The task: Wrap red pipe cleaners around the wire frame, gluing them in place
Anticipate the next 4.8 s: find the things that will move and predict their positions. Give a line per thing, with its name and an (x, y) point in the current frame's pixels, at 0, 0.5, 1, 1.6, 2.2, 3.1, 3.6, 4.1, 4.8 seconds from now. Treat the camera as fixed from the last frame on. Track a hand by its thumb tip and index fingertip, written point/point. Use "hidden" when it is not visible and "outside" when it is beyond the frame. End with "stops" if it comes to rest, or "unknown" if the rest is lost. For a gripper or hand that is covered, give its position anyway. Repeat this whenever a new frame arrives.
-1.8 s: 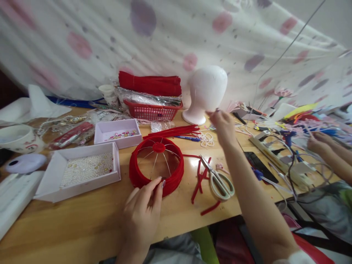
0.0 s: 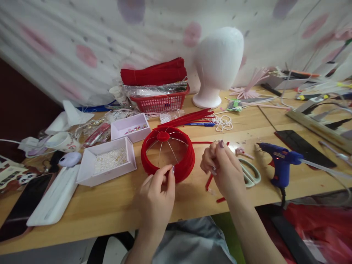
round wire frame wrapped in red pipe cleaners: (168, 154) (168, 153) (167, 153) (165, 153) (169, 161) stops
left hand: (169, 169)/(171, 168) (170, 170)/(173, 166) (169, 171)/(172, 166) (167, 184)/(170, 165) (195, 196)/(200, 193) (214, 211)/(199, 181) (213, 221)/(179, 202) (240, 225)/(220, 196) (227, 206)/(222, 213)
right hand: (217, 140)/(212, 156) (194, 172)/(190, 179) (196, 176)/(197, 184) (182, 203)/(182, 212) (229, 186)/(193, 202) (294, 221)/(243, 201) (301, 217)/(270, 217) (224, 218)/(215, 213) outside/(331, 199)

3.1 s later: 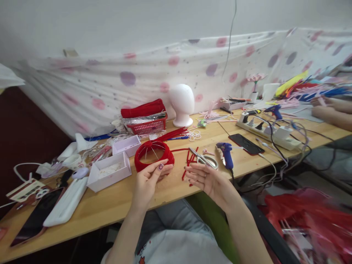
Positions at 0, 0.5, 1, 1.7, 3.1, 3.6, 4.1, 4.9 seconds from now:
left hand: (167, 163)/(168, 161) (160, 157)/(154, 167) (177, 165)/(177, 164) (178, 165)/(178, 172) (202, 137)/(197, 143) (255, 150)/(248, 153) (194, 133)/(195, 143) (201, 169)/(206, 176)
right hand: (204, 163)/(190, 166) (207, 161)/(204, 172) (182, 178)/(178, 177) (227, 154)/(224, 154) (217, 167)/(208, 158) (216, 164)/(221, 176) (215, 158)/(212, 175) (201, 164)/(198, 170)

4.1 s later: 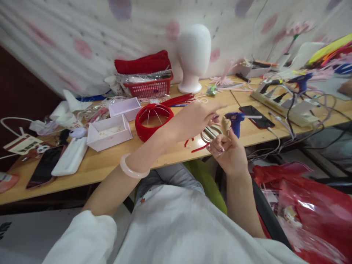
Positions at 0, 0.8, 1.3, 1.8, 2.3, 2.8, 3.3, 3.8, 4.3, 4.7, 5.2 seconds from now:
round wire frame wrapped in red pipe cleaners: (154, 122) (154, 122) (154, 122) (154, 122) (154, 121) (158, 118) (161, 118) stops
left hand: (214, 90)/(210, 105) (210, 136)/(214, 143) (143, 97)/(150, 91) (151, 128)/(156, 126) (143, 136)/(136, 126) (146, 134)/(134, 122) (149, 133)/(143, 123) (149, 134)/(150, 130) (149, 136)/(153, 130) (150, 136)/(153, 130) (152, 136)/(153, 129)
right hand: (228, 126)/(220, 143) (214, 129)/(206, 137) unknown

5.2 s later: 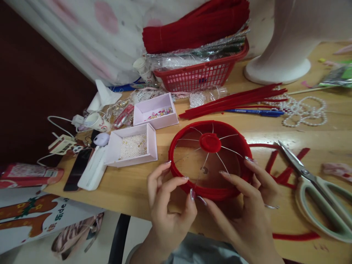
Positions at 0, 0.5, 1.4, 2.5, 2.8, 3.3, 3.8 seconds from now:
round wire frame wrapped in red pipe cleaners: (211, 161) (210, 160) (209, 161) (204, 165) stops
left hand: (184, 188)/(187, 179) (194, 202)/(189, 180) (186, 201)/(189, 181) (205, 254)/(203, 242) outside/(211, 253) (208, 256)/(216, 245) (149, 212)/(156, 223)
right hand: (207, 193)/(222, 174) (207, 193)/(221, 174) (207, 193)/(220, 175) outside outside (250, 233)/(240, 238) (285, 217)/(278, 221)

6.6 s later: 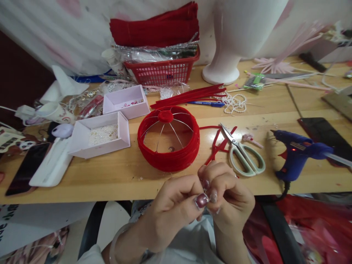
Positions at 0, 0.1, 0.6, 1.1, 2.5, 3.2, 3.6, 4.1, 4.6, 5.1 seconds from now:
left hand: (205, 194)/(192, 217) (205, 195)/(190, 218) (191, 190)/(185, 207) (193, 190)/(185, 207) (119, 171)/(118, 185) unknown
right hand: (201, 193)/(207, 201) (213, 203)/(213, 195) (205, 193)/(200, 200) (205, 191)/(198, 196) (191, 143)/(189, 142) (199, 116)/(192, 125) (213, 116)/(205, 122) (227, 126)/(218, 131) (234, 127)/(225, 133) (228, 130)/(220, 136)

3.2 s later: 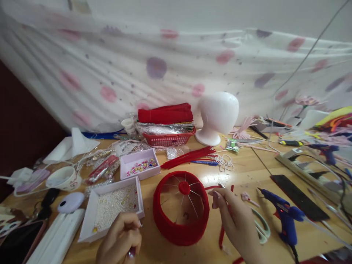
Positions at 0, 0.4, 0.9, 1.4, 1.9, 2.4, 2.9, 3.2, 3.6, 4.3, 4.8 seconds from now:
long red pipe cleaner: hidden hidden hidden hidden hidden hidden hidden (194, 153) (191, 150) (221, 113) (158, 145)
right hand: (218, 195)/(212, 201) (224, 192)/(218, 194) (234, 198)/(228, 200) (239, 198)/(234, 203) (235, 200)/(230, 205) (236, 202)/(230, 210) (234, 203)/(229, 209) (231, 202)/(225, 208) (231, 202)/(225, 208) (202, 158)/(202, 161) (190, 156)/(192, 165)

